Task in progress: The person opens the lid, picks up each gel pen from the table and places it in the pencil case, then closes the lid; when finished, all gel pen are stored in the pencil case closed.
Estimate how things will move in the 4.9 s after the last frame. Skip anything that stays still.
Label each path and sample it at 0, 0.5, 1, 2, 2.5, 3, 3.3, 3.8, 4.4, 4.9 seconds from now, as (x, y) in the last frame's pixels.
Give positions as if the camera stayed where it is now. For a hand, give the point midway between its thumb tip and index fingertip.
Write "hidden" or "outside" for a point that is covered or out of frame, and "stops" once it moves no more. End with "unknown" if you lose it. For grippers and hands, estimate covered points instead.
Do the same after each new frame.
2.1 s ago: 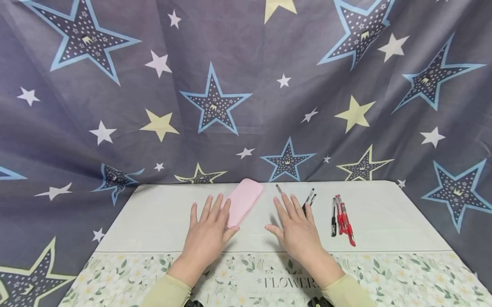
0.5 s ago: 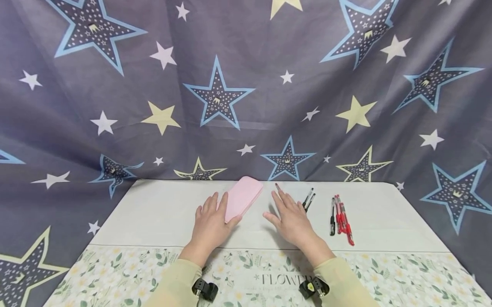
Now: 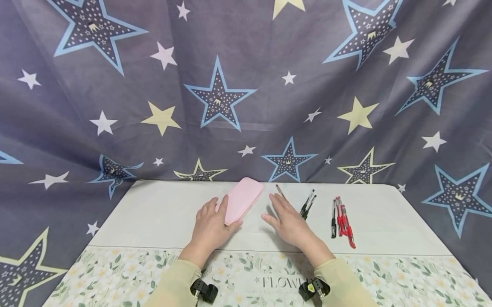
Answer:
pink pencil case: (241, 200) (244, 201) (245, 205) (246, 212) (245, 214) (244, 216) (244, 216) (245, 215) (242, 216) (240, 216)
right hand: (262, 203) (262, 203) (263, 203) (262, 208) (261, 214) (260, 222) (261, 221) (261, 216) (247, 214) (242, 214)

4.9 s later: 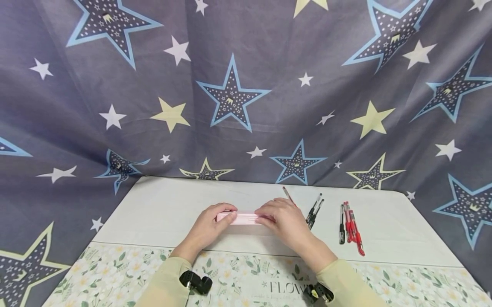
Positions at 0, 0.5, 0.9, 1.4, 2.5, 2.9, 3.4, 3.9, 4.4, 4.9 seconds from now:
left hand: (232, 212) (232, 211) (232, 210) (232, 211) (232, 210) (231, 209) (227, 202) (221, 194) (217, 190) (214, 190)
right hand: (251, 216) (250, 216) (251, 216) (252, 215) (265, 209) (267, 212) stops

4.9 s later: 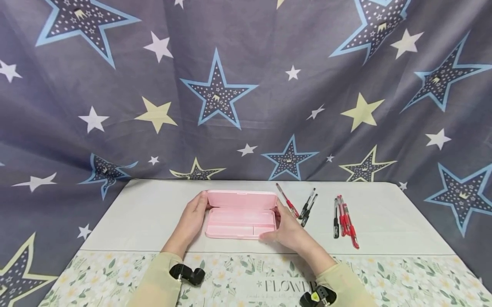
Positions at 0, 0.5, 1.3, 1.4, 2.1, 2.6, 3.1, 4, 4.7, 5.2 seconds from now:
right hand: (260, 214) (263, 215) (261, 217) (261, 218) (264, 216) (279, 196) (285, 190) (278, 198) (281, 201) (283, 204)

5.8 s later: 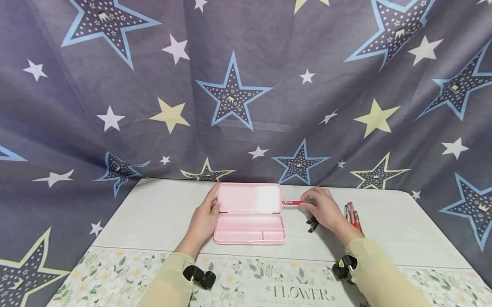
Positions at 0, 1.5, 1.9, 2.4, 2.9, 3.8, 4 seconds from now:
red gel pen: (304, 202) (273, 211) (258, 215) (251, 216) stops
right hand: (296, 203) (267, 212) (251, 217) (243, 218) stops

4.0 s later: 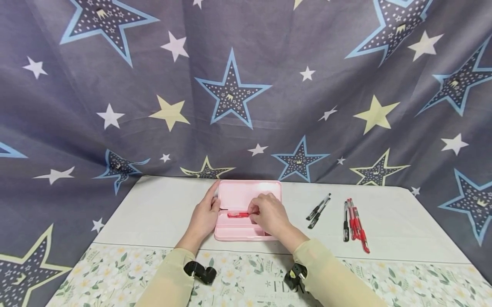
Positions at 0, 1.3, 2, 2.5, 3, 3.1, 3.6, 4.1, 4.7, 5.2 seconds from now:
right hand: (245, 215) (291, 201) (311, 200) (313, 207) (314, 210) (314, 211) (315, 213) (316, 217) (316, 217) (307, 208)

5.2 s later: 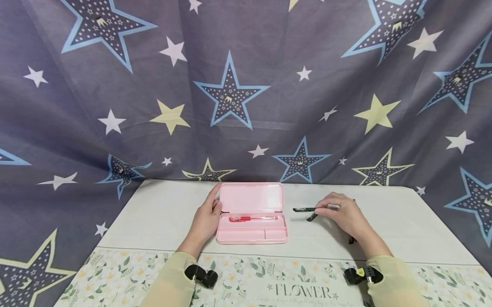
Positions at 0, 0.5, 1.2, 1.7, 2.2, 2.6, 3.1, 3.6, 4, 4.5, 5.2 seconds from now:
black gel pen: (317, 209) (293, 207) (261, 214) (254, 220) stops
right hand: (309, 209) (285, 208) (255, 215) (248, 220) (247, 221) (247, 221) (248, 221) (257, 212) (277, 201) (296, 193) (315, 195)

